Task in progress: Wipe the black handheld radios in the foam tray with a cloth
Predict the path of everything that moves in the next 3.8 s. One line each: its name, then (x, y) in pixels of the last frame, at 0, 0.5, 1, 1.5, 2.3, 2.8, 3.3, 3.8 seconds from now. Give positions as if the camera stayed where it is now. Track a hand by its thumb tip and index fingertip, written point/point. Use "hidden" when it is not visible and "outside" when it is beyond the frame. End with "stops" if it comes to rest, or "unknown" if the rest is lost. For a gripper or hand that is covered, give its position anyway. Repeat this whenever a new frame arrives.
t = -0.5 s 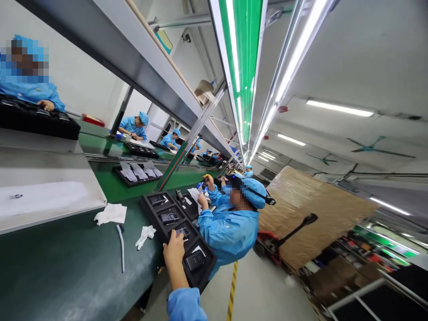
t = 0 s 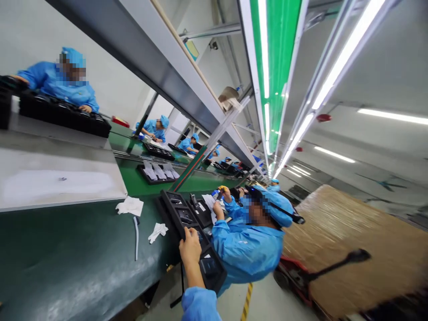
black foam tray: (190, 237) (158, 226) outside outside stops
black handheld radio: (175, 202) (128, 191) outside outside outside outside outside outside
black handheld radio: (185, 218) (152, 213) outside outside outside outside outside outside
black handheld radio: (199, 239) (176, 231) (47, 285) (53, 275) stops
black handheld radio: (208, 266) (168, 264) (103, 260) stops
right hand: (186, 240)/(184, 228) (169, 254)/(162, 242) outside outside/(30, 308) outside outside outside/(5, 277) outside

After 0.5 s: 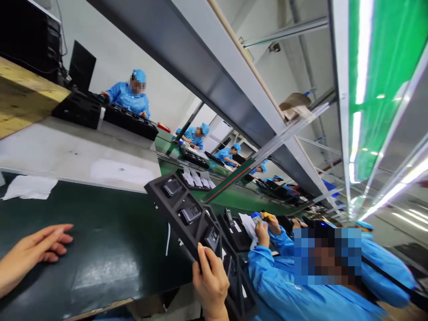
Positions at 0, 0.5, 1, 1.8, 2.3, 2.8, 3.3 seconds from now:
black foam tray: (194, 227) (72, 266) (75, 260) stops
black handheld radio: (172, 187) outside outside (13, 247) (60, 249) (70, 247) (65, 251)
black handheld radio: (189, 213) (59, 254) (62, 258) (64, 249) (77, 247) (83, 246) (80, 244)
black handheld radio: (211, 239) (111, 243) (113, 237) stops
black handheld radio: (197, 269) (145, 241) stops
left hand: (50, 220)/(67, 220) outside outside (11, 260)/outside (61, 252)/(64, 230) (69, 243)/(71, 229) (58, 269)/(68, 232)
right hand: (202, 258)/(199, 244) (110, 289)/(94, 285) (101, 268)/(100, 254) (62, 260)/(79, 222) (77, 242)/(87, 225) (88, 233)/(90, 227) (70, 263)/(88, 229)

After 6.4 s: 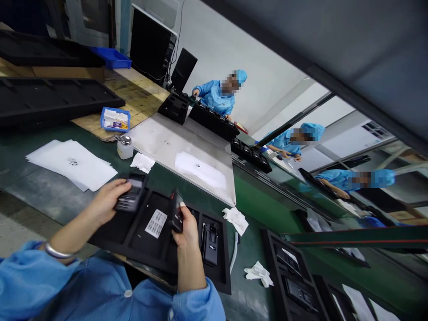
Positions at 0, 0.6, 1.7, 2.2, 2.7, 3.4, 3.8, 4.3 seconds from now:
black handheld radio: (132, 193) (139, 184) (131, 191) stops
black handheld radio: (167, 201) (161, 195) (165, 204) stops
black handheld radio: (188, 222) (188, 222) (203, 232) (199, 237) (198, 235) (196, 252) (196, 247) (188, 238)
black handheld radio: (210, 243) (210, 243) (212, 239) (204, 242) (206, 241) (203, 257) (202, 253) (201, 247)
left hand: (134, 183)/(132, 181) (146, 189)/(138, 169) (206, 241)/(197, 210) (203, 233)/(197, 215) (202, 240)/(198, 218) (186, 255)/(199, 231) (191, 267)/(199, 228) (188, 223)/(186, 225)

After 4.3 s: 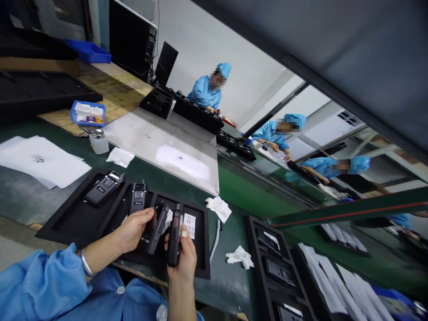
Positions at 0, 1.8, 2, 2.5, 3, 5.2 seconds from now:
black handheld radio: (157, 228) (160, 209) (165, 192) (178, 204) (178, 205) (169, 210)
black handheld radio: (175, 236) (188, 219) (203, 212) (193, 218) (189, 222) (189, 222)
left hand: (159, 213)/(158, 216) (163, 197)/(161, 194) (167, 197)/(166, 188) (180, 212)/(181, 188) (180, 206)/(180, 188) unknown
right hand: (182, 230)/(178, 221) (194, 218)/(193, 209) (202, 221)/(207, 207) (197, 223)/(203, 214) (201, 236)/(203, 229) (187, 238)/(192, 235)

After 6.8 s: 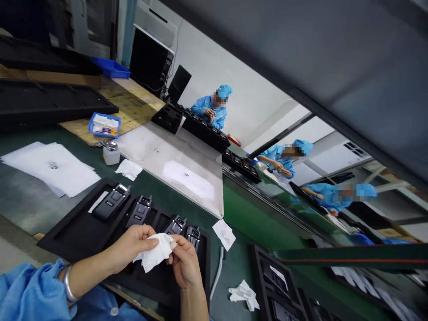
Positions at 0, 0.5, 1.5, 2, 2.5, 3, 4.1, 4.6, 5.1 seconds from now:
white wiping cloth: (156, 251) (139, 249) (145, 240) (132, 245) (130, 227) (116, 227) (125, 240) (161, 231) (137, 245)
left hand: (163, 240)/(156, 244) (138, 245)/(145, 231) (138, 258)/(147, 254) (130, 240)/(139, 232) (117, 223)/(121, 217) (113, 214)/(117, 220) (121, 233)/(133, 218) unknown
right hand: (170, 240)/(166, 241) (151, 239)/(149, 241) (149, 240)/(148, 237) (129, 241)/(128, 242) (125, 225)/(127, 225) (113, 232)/(116, 222) (136, 239)/(143, 237) (157, 240)/(163, 240) (141, 244)/(146, 244)

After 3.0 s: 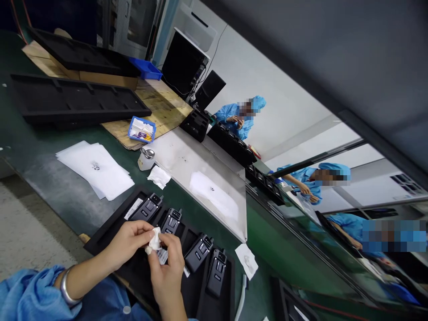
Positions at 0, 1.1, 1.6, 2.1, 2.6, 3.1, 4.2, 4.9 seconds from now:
white wiping cloth: (154, 242) (171, 264) (210, 263) (178, 268) (170, 265) (157, 244) (147, 153) (148, 153)
left hand: (159, 231)/(157, 236) (165, 254)/(172, 236) unknown
right hand: (154, 248)/(157, 238) (189, 270)/(190, 265) (206, 273)/(208, 271) (185, 270)/(186, 268) (173, 263)/(171, 257) (158, 246)/(159, 236) (152, 158)/(146, 153) (158, 156)/(149, 152)

